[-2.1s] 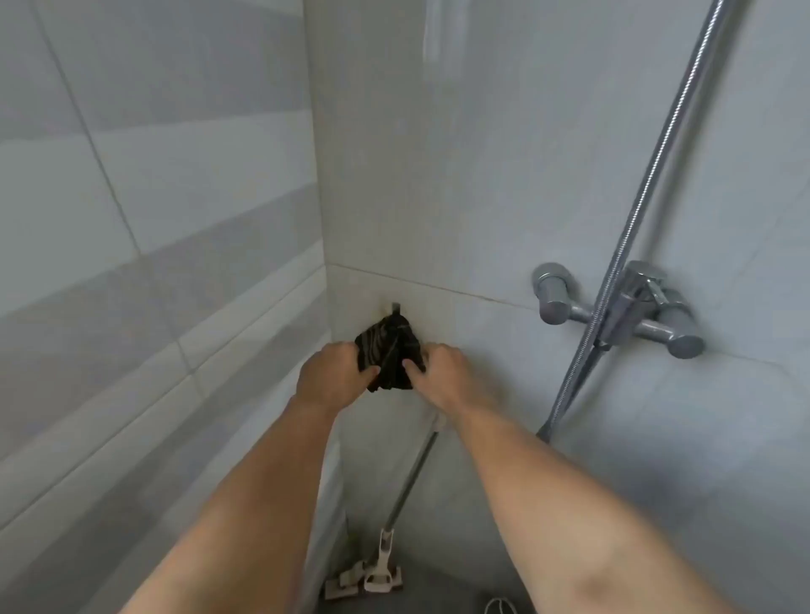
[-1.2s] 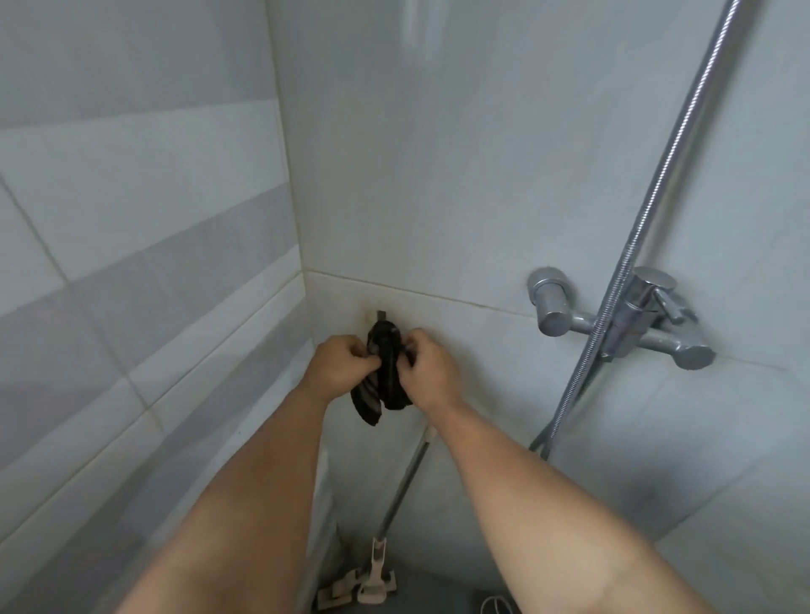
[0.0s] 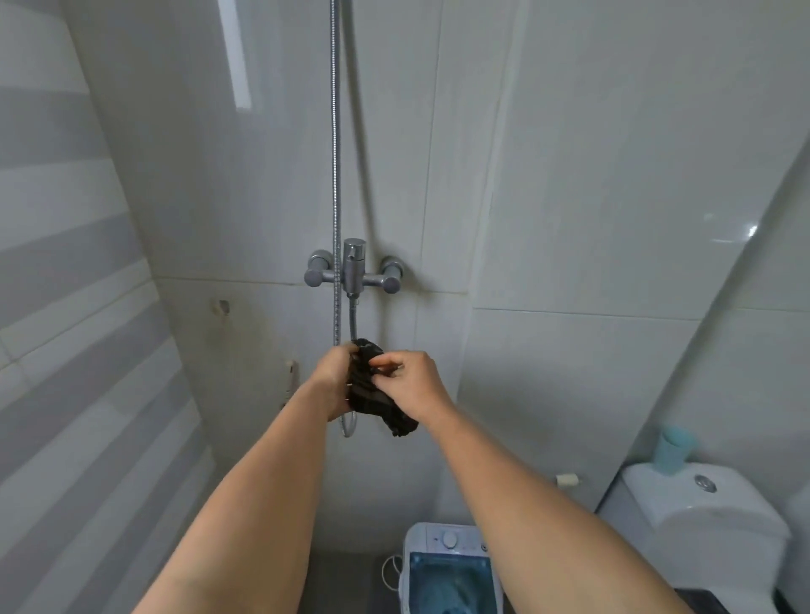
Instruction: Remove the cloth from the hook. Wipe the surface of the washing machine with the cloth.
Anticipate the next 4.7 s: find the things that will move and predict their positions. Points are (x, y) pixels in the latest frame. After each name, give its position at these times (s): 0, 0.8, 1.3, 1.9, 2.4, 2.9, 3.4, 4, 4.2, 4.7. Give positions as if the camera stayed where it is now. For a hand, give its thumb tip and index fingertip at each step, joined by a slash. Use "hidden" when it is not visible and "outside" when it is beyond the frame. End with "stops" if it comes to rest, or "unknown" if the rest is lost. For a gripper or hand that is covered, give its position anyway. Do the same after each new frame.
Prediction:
dark striped cloth: (375, 390) (464, 412) (479, 411) (483, 425) (451, 425) (437, 461) (434, 531) (408, 531) stops
left hand: (362, 349)/(378, 369) (456, 393)/(433, 382) (452, 383)/(434, 368) (481, 411)/(455, 411) (434, 404)/(435, 395) (423, 439)/(420, 451) (412, 592)/(405, 561) outside/(398, 565) stops
right hand: (374, 381)/(369, 364) (475, 389)/(475, 380) (491, 378)/(487, 377) (489, 397)/(484, 383) (441, 412)/(448, 416) (434, 444)/(435, 441) (433, 522)/(437, 513) (407, 532)/(408, 511) (405, 538)/(408, 519) (407, 539)/(407, 521)

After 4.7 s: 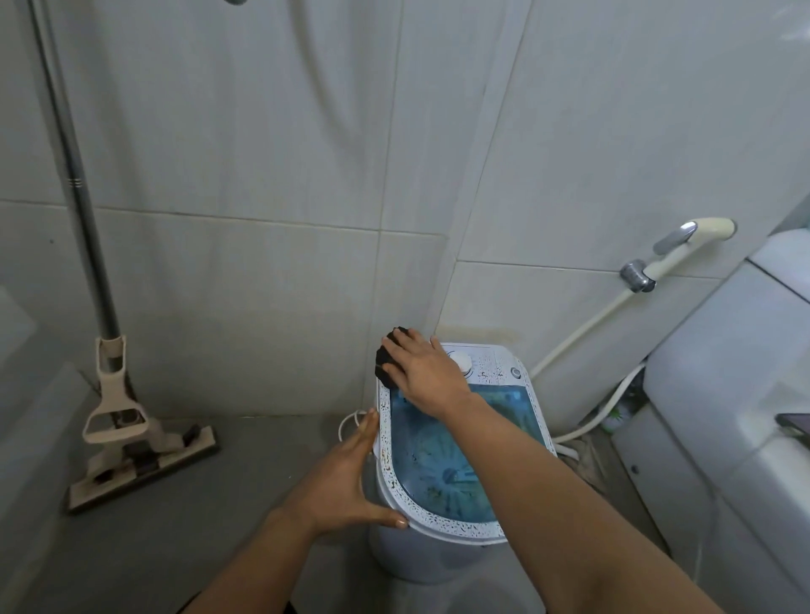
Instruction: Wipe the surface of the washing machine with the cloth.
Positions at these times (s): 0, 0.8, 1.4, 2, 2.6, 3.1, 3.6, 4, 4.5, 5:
dark striped cloth: (389, 360) (399, 354) (415, 364) (468, 394) (481, 356) (489, 360) (499, 361) (513, 371) (529, 400) (541, 423)
left hand: (413, 524)/(383, 401) (415, 520)/(384, 400) (416, 525)/(385, 402) (421, 518)/(393, 399) (417, 524)/(386, 404) (419, 525)/(387, 403) (421, 524)/(389, 403) (419, 528)/(387, 407) (421, 524)/(389, 406) (422, 533)/(400, 409)
right hand: (387, 363)/(386, 337) (401, 352)/(402, 334) (413, 370)/(415, 346) (471, 392)/(473, 389) (490, 345)/(489, 344) (480, 368)/(491, 343) (501, 347)/(507, 357) (517, 350)/(513, 368) (533, 381)/(528, 391) (548, 405)/(540, 418)

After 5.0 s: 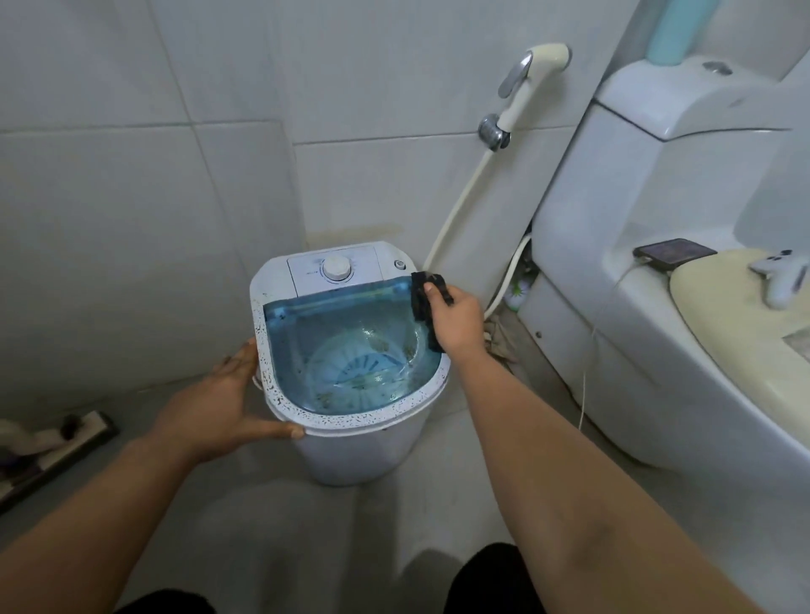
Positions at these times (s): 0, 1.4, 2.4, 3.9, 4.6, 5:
dark striped cloth: (427, 305) (345, 425) (246, 384) (271, 292) (337, 324) (372, 270)
left hand: (310, 434)/(272, 325) (303, 436)/(264, 333) (292, 424)/(270, 364) (296, 430)/(251, 334) (294, 432)/(255, 332) (290, 434)/(254, 331)
right hand: (430, 286)/(426, 301) (336, 449)/(339, 409) (228, 372)/(230, 346) (262, 272)/(279, 268) (323, 291)/(335, 286) (369, 239)/(379, 247)

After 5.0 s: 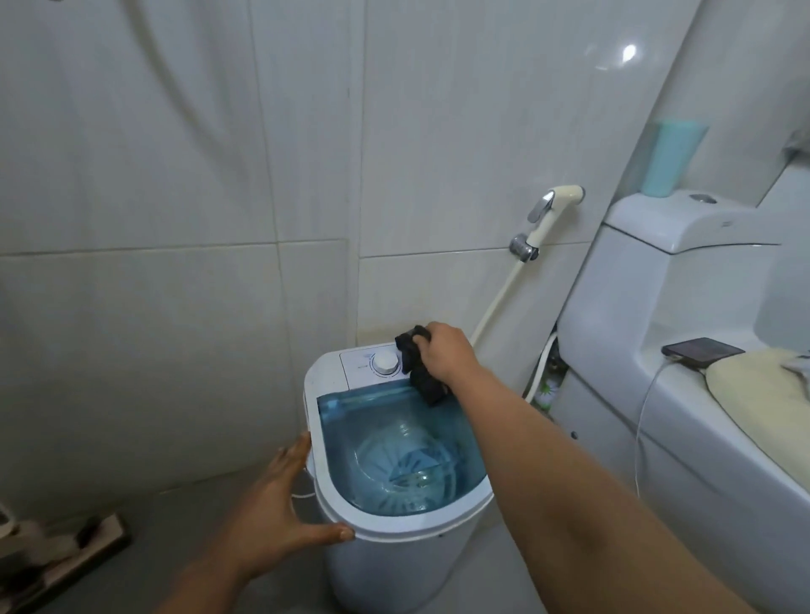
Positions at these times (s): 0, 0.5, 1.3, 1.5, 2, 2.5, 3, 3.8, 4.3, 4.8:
dark striped cloth: (419, 365) (418, 359) (493, 445) (487, 487) (360, 553) (303, 453) (412, 418) (335, 440) (432, 459) (430, 485)
left hand: (348, 538)/(310, 424) (350, 539)/(313, 426) (357, 543)/(330, 426) (355, 543)/(331, 430) (342, 528)/(310, 429) (346, 533)/(327, 475) (353, 537)/(314, 428) (356, 537)/(324, 432) (357, 540)/(317, 431) (358, 539)/(318, 430)
right hand: (417, 336)/(424, 344) (418, 339)/(422, 343) (508, 420)/(497, 431) (498, 468)/(502, 444) (350, 572)/(347, 531) (290, 433)/(300, 417) (413, 393)/(419, 388) (330, 438)/(341, 418) (437, 440)/(441, 426) (430, 465)/(434, 443)

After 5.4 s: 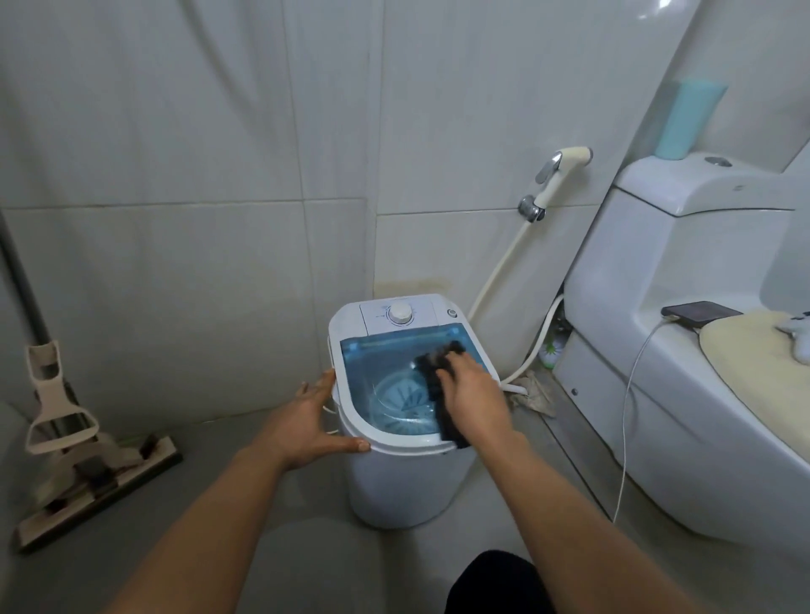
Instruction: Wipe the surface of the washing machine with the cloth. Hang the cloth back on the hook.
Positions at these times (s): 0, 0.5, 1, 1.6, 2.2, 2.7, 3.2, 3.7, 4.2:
dark striped cloth: (440, 384) (372, 350) (426, 345) (462, 124) hidden hidden hidden outside outside
left hand: (367, 447)/(342, 364) (368, 446)/(341, 365) (368, 446)/(333, 365) (368, 111)/(377, 174) unknown
right hand: (442, 371)/(445, 362) (374, 338)/(380, 336) (429, 332)/(434, 327) (473, 89)/(456, 99) unknown

